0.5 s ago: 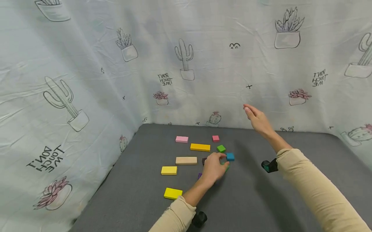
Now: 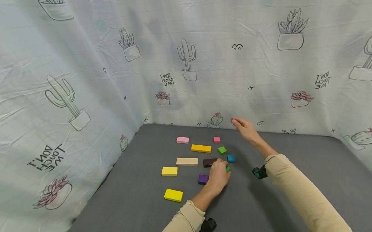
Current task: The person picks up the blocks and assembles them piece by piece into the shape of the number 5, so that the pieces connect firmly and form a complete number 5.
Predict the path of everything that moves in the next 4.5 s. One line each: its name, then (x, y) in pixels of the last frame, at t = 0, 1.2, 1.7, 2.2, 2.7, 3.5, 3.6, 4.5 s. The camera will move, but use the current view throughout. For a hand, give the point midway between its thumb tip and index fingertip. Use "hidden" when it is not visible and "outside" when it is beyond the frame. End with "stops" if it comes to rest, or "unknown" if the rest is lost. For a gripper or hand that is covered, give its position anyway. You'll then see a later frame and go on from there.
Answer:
green square block: (228, 168) (226, 170) (232, 176) (229, 184) (222, 193) (209, 203) stops
long orange-yellow block: (201, 148) (201, 148) (202, 148) (215, 139) (237, 142) (247, 148) stops
left hand: (228, 170) (228, 172) (234, 179) (232, 186) (225, 196) (211, 206) stops
right hand: (231, 120) (202, 147) (202, 149) (216, 141) (238, 144) (250, 151) (250, 151) (238, 134)

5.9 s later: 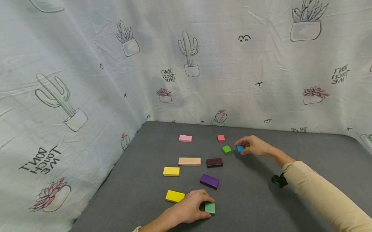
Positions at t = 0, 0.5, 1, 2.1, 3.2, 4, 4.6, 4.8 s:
blue square block: (241, 148) (268, 139) (272, 150) stops
dark brown block: (214, 162) (214, 162) (214, 162) (214, 162) (214, 162) (214, 162) (220, 145) (228, 137)
right hand: (238, 150) (264, 141) (270, 151) (265, 150) (220, 152) (210, 164) (215, 147) (223, 139)

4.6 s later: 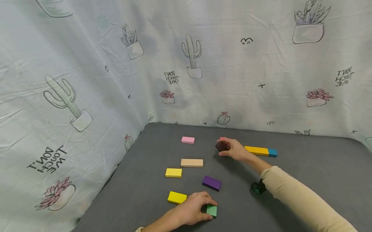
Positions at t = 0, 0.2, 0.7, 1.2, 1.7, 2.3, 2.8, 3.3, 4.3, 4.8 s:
dark brown block: (222, 146) (231, 139) (243, 143) (250, 155) (251, 161) (250, 159) stops
right hand: (217, 149) (225, 141) (243, 142) (251, 155) (253, 161) (252, 162) (251, 162) (250, 161) (251, 159) (256, 157)

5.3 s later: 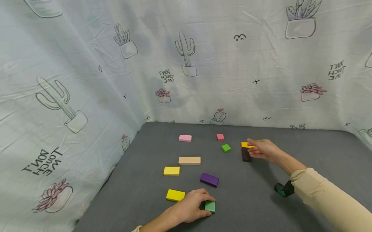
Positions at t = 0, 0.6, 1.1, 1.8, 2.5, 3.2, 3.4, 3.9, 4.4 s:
purple block: (210, 179) (210, 179) (208, 179) (210, 162) (235, 153) (249, 167) stops
right hand: (248, 144) (218, 158) (205, 178) (207, 163) (236, 150) (251, 165) stops

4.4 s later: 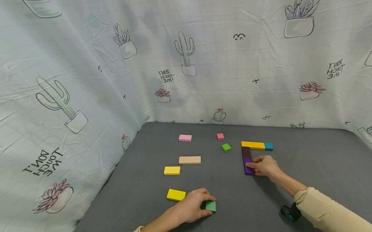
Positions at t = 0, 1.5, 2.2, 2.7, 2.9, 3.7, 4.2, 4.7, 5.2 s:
long natural wood block: (189, 160) (189, 160) (189, 160) (189, 160) (189, 160) (189, 161) (189, 161) (200, 151) (228, 147)
right hand: (250, 165) (220, 140) (201, 147) (188, 158) (188, 159) (188, 161) (189, 162) (200, 153) (228, 148)

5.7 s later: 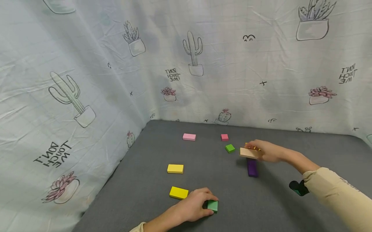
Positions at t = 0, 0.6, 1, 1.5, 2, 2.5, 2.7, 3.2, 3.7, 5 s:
long natural wood block: (251, 153) (271, 169) (272, 173) (272, 173) (270, 172) (270, 172) (270, 172) (270, 172) hidden hidden
right hand: (251, 155) (271, 172) (270, 176) (269, 177) (264, 161) (246, 144) (238, 142) (226, 136) (224, 140) (227, 151)

